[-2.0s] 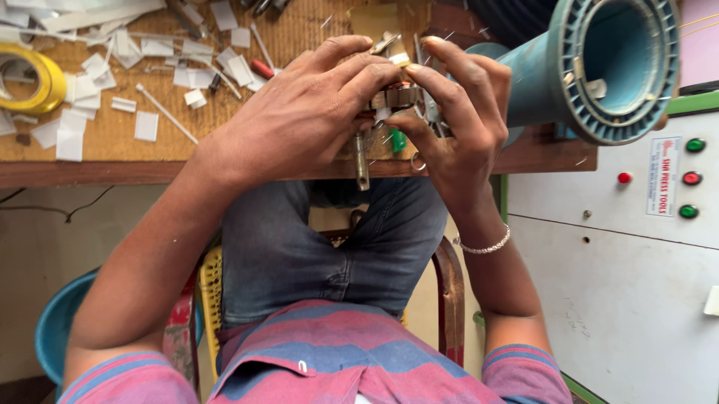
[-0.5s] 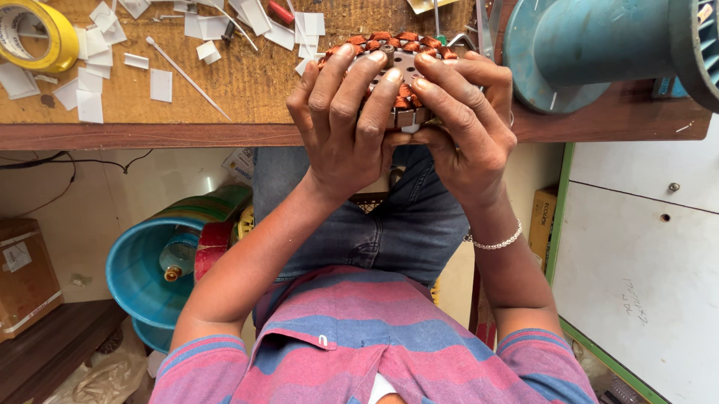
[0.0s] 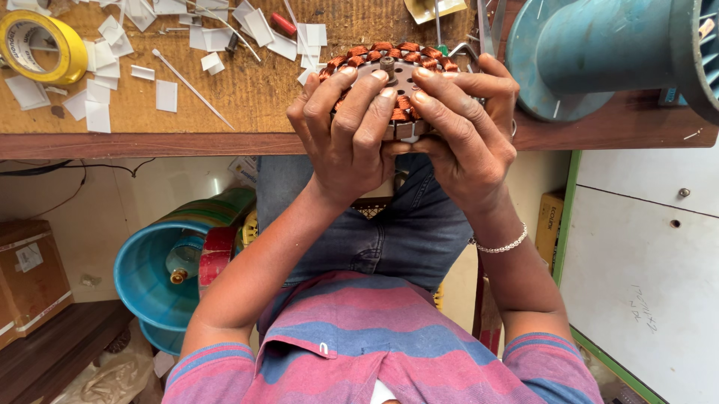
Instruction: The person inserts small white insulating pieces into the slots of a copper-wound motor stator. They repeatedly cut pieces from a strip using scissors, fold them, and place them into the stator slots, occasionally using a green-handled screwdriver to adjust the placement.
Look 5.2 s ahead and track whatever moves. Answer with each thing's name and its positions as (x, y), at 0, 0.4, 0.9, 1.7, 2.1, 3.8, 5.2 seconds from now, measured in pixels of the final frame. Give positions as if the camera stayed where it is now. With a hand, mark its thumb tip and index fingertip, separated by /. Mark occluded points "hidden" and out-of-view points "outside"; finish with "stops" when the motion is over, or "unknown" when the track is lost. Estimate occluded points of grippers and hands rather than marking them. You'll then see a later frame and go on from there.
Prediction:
copper-wound motor stator: (389, 90) (389, 86) (388, 81) (383, 88) (380, 87) (385, 16) (385, 16)
left hand: (412, 143)/(390, 96) (406, 133)/(390, 92) (416, 132)/(397, 90) (417, 132)/(401, 92) (400, 134)/(408, 93) (166, 96)/(128, 55) (271, 151)/(262, 138)
right hand: (395, 145)/(410, 90) (405, 139)/(416, 93) (411, 129)/(425, 93) (421, 115)/(434, 57) (406, 92)/(409, 60) (487, 125)/(502, 114) (484, 147)/(501, 130)

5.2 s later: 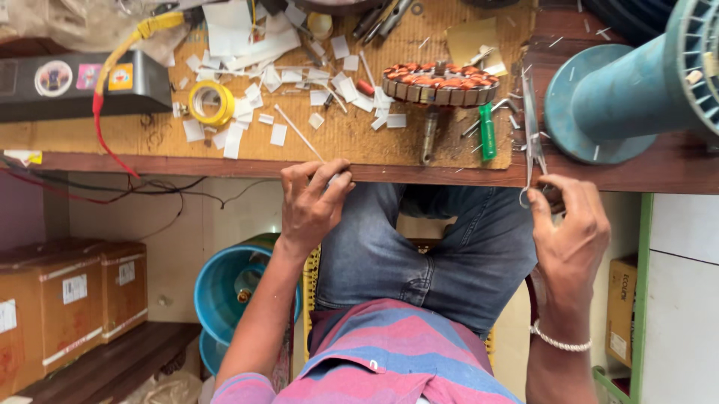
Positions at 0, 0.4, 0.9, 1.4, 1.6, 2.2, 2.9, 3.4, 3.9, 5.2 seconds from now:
steel scissors: (531, 140) (548, 154) (564, 168) (575, 205) (515, 210) (474, 222) (473, 225) (548, 213) (489, 215) (587, 194)
small white insulating piece: (334, 177) (339, 175) (346, 172) (356, 170) (428, 192) (469, 174) (461, 174) (461, 179) (471, 197) (462, 163)
left hand: (352, 185)/(348, 173) (356, 185)/(358, 174) (357, 175)/(344, 159) (354, 175)/(353, 158) (420, 187)/(423, 173) (464, 167)/(467, 163) (457, 165)/(458, 166) (451, 174)/(453, 176) (462, 191)/(468, 182) (451, 165)/(461, 140)
right hand: (530, 195)/(546, 181) (543, 204)/(561, 181) (547, 207)/(570, 187) (511, 225)/(523, 206) (478, 253)/(483, 229) (465, 295)/(450, 255) (453, 284)/(446, 252) (480, 270)/(473, 218) (452, 269)/(454, 225) (535, 242)/(544, 202)

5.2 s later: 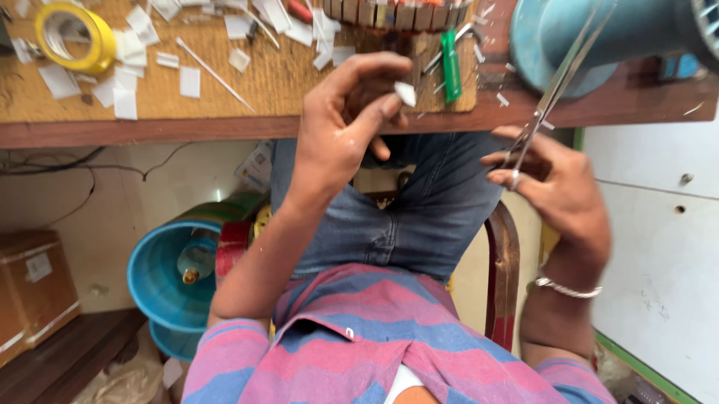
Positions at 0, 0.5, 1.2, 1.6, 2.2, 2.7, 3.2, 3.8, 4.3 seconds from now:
steel scissors: (539, 116) (516, 37) (504, 33) stops
small white insulating piece: (406, 94) (406, 129) (415, 126) (401, 104) (420, 70) (449, 16) outside outside outside
left hand: (394, 98)/(401, 65) (391, 127)/(396, 119) (403, 126)/(402, 123) (390, 108)/(391, 106) (390, 106)/(394, 103) (431, 23)/outside outside outside outside
right hand: (490, 176)/(496, 131) (521, 88)/(523, 68) (446, 115)/(448, 82) (406, 113)/(409, 92) (406, 112)/(418, 83) (440, 10)/outside outside outside outside

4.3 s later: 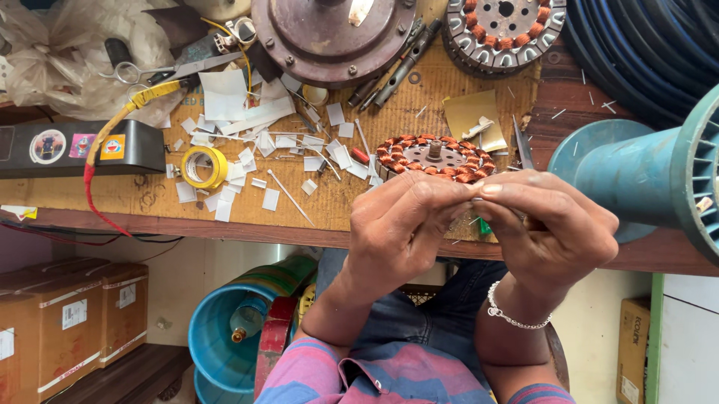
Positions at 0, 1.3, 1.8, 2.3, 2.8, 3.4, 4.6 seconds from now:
copper-wound motor stator: (435, 163) (435, 163) (435, 163) (435, 163) (435, 163) (435, 163) (422, 180)
small white insulating piece: (476, 199) (483, 231) (455, 227) (429, 224) (461, 325) hidden (444, 224)
left hand: (465, 203)/(466, 187) (470, 225)/(468, 218) (458, 186)/(457, 179) (422, 228)/(418, 217) (462, 357)/(468, 332) (415, 326)/(409, 323) (403, 198)/(421, 174)
right hand: (476, 192)/(497, 182) (477, 223)/(503, 214) (472, 182)/(484, 176) (427, 225)/(440, 212) (476, 308)/(472, 294) (430, 315)/(424, 306) (444, 218)/(460, 223)

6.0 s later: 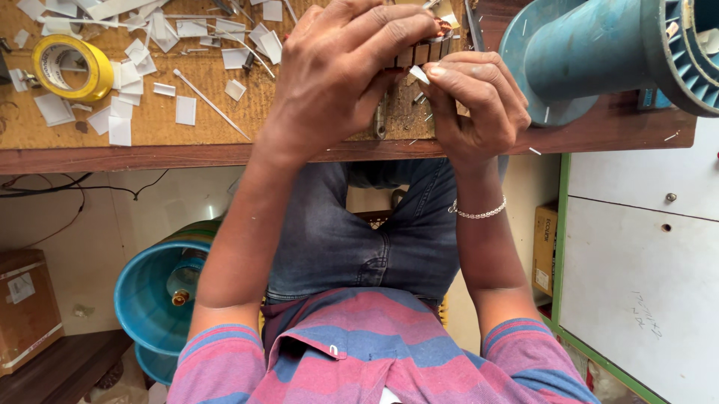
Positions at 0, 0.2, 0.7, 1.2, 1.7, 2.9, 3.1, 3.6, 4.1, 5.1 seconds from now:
copper-wound motor stator: (402, 39) (399, 44) (410, 47) (429, 49) (426, 43) (419, 26) (417, 18) (399, 22) (402, 103) (407, 96)
small white insulating piece: (419, 74) (408, 77) (417, 76) (437, 73) (430, 71) (429, 40) (429, 29) (421, 85) (415, 128) (426, 127)
left hand: (402, 76)/(424, 23) (391, 79)/(411, 11) (401, 80)/(408, 33) (407, 67)/(420, 37) (406, 59)/(411, 39) (400, 45)/(408, 13) (396, 33)/outside (401, 55)/outside (395, 129)/(411, 82) (409, 121)/(413, 86)
right hand: (416, 70)/(432, 70) (407, 77)/(423, 80) (419, 84)/(424, 77) (451, 93)/(440, 80) (444, 85)/(431, 78) (419, 16)/(413, 13) (420, 10)/(415, 3) (428, 49)/(424, 38) (418, 139)/(427, 59) (431, 131)/(429, 64)

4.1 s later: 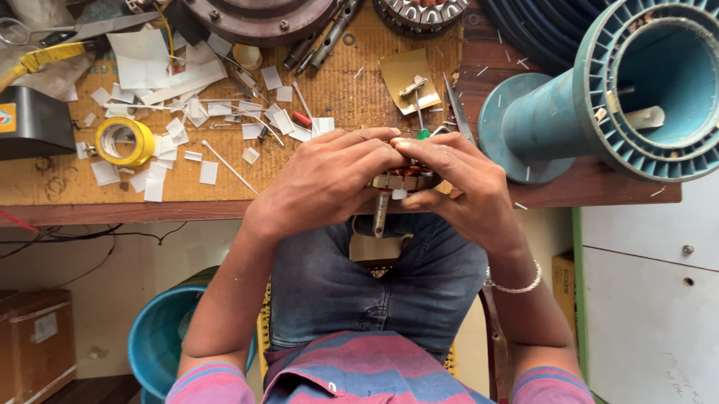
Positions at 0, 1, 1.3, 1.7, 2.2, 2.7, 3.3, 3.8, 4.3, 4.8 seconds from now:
copper-wound motor stator: (391, 171) (398, 170) (396, 152) (391, 134) (384, 134) (385, 130) (389, 131) stops
small white insulating piece: (399, 194) (407, 193) (410, 168) (409, 152) (401, 151) (400, 144) (402, 149) (404, 157) stops
left hand: (384, 193)/(394, 158) (395, 187)/(395, 162) (398, 170)/(388, 144) (392, 160)/(389, 120) (403, 170)/(387, 119) (403, 151)/(379, 110) (403, 150)/(383, 116) (403, 159)/(384, 123) (403, 159)/(384, 127) (401, 164)/(382, 135)
right hand: (401, 203)/(405, 142) (412, 196)/(406, 146) (409, 180)/(415, 133) (412, 155)/(414, 110) (398, 156)/(407, 115) (395, 149)/(410, 111) (397, 153)/(410, 113) (403, 156)/(413, 122) (402, 156)/(412, 125) (401, 165)/(412, 136)

